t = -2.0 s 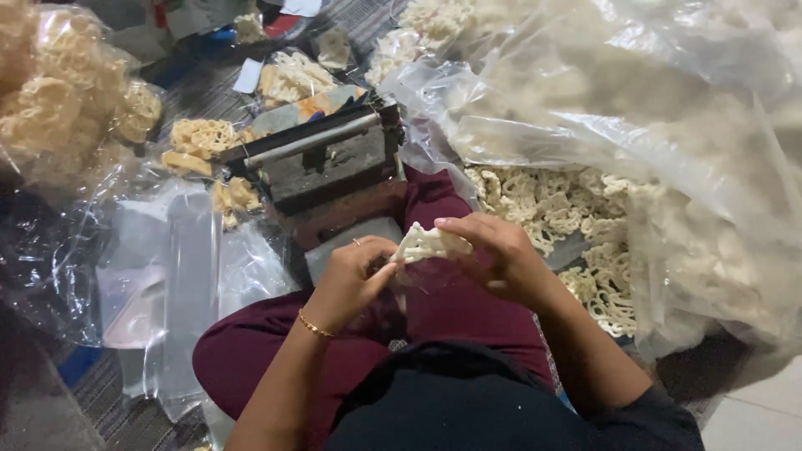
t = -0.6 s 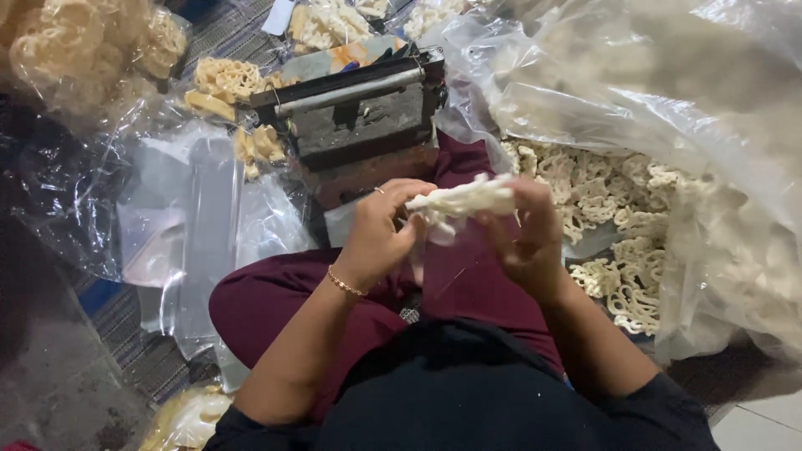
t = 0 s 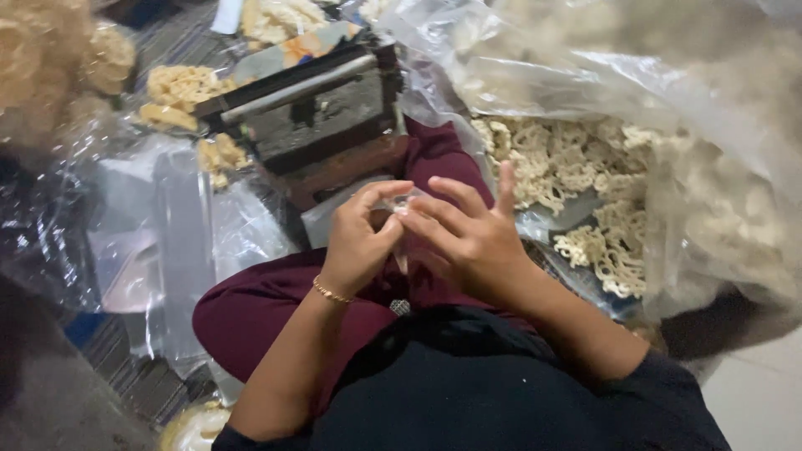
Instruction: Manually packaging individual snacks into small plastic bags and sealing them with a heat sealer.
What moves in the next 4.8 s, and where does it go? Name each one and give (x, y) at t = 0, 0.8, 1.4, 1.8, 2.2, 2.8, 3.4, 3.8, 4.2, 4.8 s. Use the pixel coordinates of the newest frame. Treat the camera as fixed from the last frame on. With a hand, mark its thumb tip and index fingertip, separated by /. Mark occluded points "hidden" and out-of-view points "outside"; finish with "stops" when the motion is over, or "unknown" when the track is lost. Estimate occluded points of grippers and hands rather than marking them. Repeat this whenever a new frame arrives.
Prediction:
small clear plastic bag: (414, 238) (431, 267) (442, 257) (449, 258) (430, 241) (440, 238) (480, 243) (479, 233) (461, 237) (432, 266)
white lattice cracker: (403, 208) (430, 261) (441, 242) (447, 265) (424, 247) (437, 240) hidden hidden hidden hidden
white lattice cracker: (604, 254) (604, 254) (604, 254) (604, 254) (578, 249) (602, 203) (513, 213) (490, 224) (464, 249) (436, 276)
left hand: (396, 219)/(412, 185) (403, 226)/(392, 193) (446, 256)/(442, 250) (451, 253)/(457, 240) (425, 269)/(418, 236) (430, 259)/(432, 221) (489, 268)/(492, 216) (477, 240)/(482, 207) (469, 222)/(475, 199) (428, 293)/(427, 255)
right hand: (417, 241)/(405, 215) (447, 250)/(439, 245) (456, 223)/(447, 226) (481, 226)/(476, 216) (570, 265)/(581, 251) (611, 211)/(627, 190) (536, 208)/(520, 182) (510, 242)/(506, 192) (525, 172)/(525, 164) (543, 220)/(537, 217)

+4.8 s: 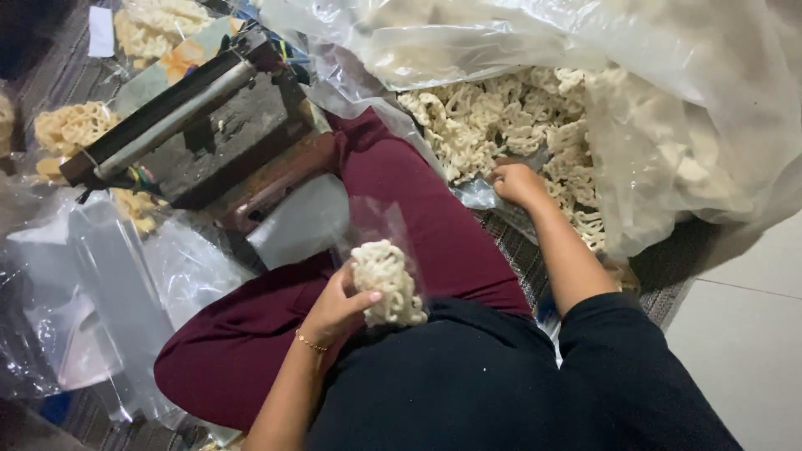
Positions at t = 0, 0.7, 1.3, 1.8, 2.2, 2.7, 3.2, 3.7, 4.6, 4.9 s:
small clear plastic bag: (383, 269) (371, 264) (350, 240) (385, 217) (387, 252) (376, 229) (365, 221) (318, 216) (282, 174) (274, 213)
white lattice cracker: (386, 283) (373, 271) (352, 246) (372, 232) (377, 278) (352, 269) (327, 253) (266, 246) (233, 197) (203, 238)
small white cracker piece: hidden hidden (540, 141) (381, 201) (373, 234) (353, 235) hidden hidden hidden hidden
left hand: (383, 302)/(377, 258) (372, 290)/(359, 245) (359, 271)/(339, 229) (378, 260)/(362, 212) (392, 279)/(386, 240) (326, 246)/(341, 216) (283, 235)/(282, 222) (244, 235)/(240, 231) (180, 161)/(186, 173) (195, 189)/(199, 193)
right hand: (496, 183)/(490, 180) (545, 152)/(555, 135) (532, 150)/(538, 143) (407, 210)/(382, 178) (398, 241)/(398, 239) (404, 199)/(392, 201) (406, 201)/(400, 193) (326, 202)/(315, 206) (250, 101)/(255, 98) (240, 160)/(228, 128)

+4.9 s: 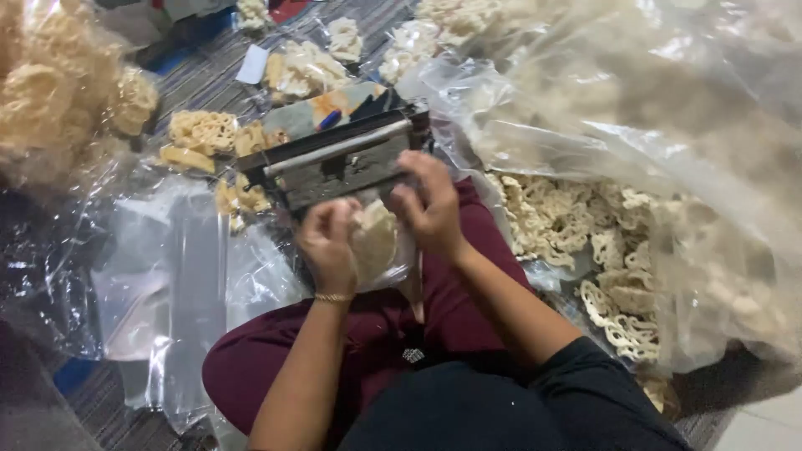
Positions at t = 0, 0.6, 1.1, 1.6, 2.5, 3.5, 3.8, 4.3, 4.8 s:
small clear plastic bag: (376, 238) (393, 281) (425, 356) (410, 302) (398, 11) stops
white lattice cracker: (375, 238) (410, 306) (452, 382) (421, 327) hidden hidden hidden hidden hidden
small clear plastic bag: hidden hidden hidden hidden (379, 254) (373, 252) (372, 255) (382, 267) (411, 325)
white lattice cracker: hidden hidden hidden hidden hidden (614, 248) (610, 234) (470, 279) (453, 286)
left hand: (348, 200)/(349, 204) (319, 291)/(326, 293) (433, 416)/(424, 409) (349, 381)/(354, 306) (370, 275)/(353, 257) (337, 268)/(336, 248) (349, 265)/(331, 251) (378, 300)/(371, 273) (388, 311)/(401, 312)
right hand: (397, 187)/(400, 161) (482, 304)/(445, 266) (445, 396)/(425, 338) (458, 349)/(447, 330) (589, 291)/(606, 305) (630, 247)/(641, 222) (635, 229)/(653, 202) (474, 268)/(471, 248) (472, 271)/(476, 256)

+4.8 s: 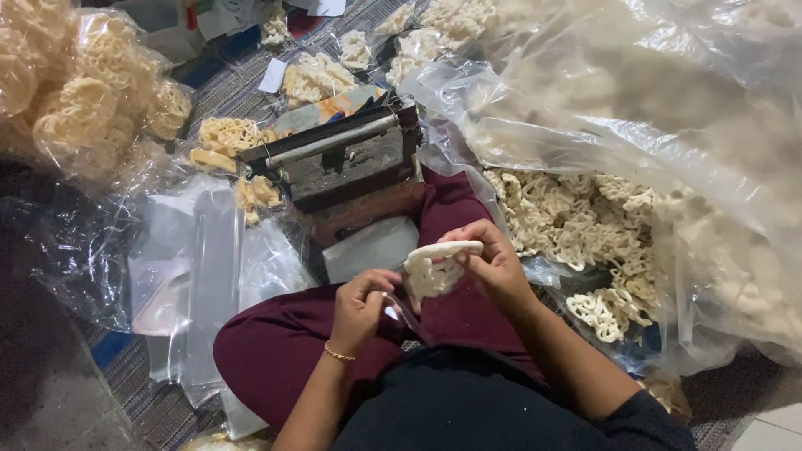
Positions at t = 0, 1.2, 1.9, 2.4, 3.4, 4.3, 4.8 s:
small clear plastic bag: (401, 307) (410, 309) (424, 314) (434, 287) (455, 284) (447, 295) (427, 310)
white lattice cracker: (436, 267) (409, 294) (424, 330) (427, 300) (442, 300) (440, 315) hidden
white lattice cracker: hidden hidden hidden (586, 233) (515, 211) (437, 271) (426, 312)
left hand: (380, 293)/(392, 293) (405, 302)/(415, 274) (417, 332)/(420, 326) (408, 297)/(421, 275) (438, 292)/(448, 257) (432, 289)/(437, 276) (415, 270)/(432, 248)
right hand: (454, 252)/(459, 239) (422, 280)/(423, 284) (431, 299)/(436, 290) (560, 270)/(575, 253) (551, 199)/(518, 171) (455, 250)/(436, 234) (436, 274)/(432, 278)

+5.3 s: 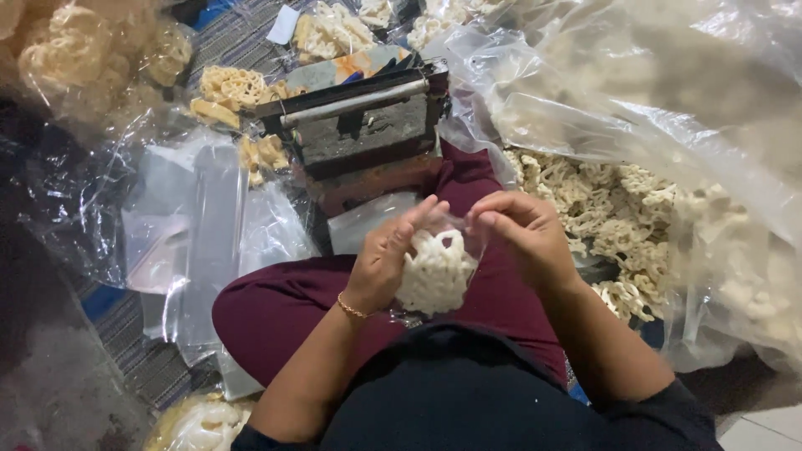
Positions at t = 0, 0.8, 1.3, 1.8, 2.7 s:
small clear plastic bag: (436, 266) (423, 233) (393, 174) (378, 166) (389, 220)
white lattice cracker: (435, 269) (422, 237) (395, 172) (378, 166) (386, 229)
left hand: (405, 224)/(433, 194) (375, 221)/(390, 202) (359, 152)/(365, 154) (336, 127)/(339, 138) (338, 196)/(340, 196)
right hand: (482, 217)/(472, 211) (477, 224)/(470, 216) (427, 125)/(427, 124) (403, 106)/(407, 113) (449, 162)/(444, 175)

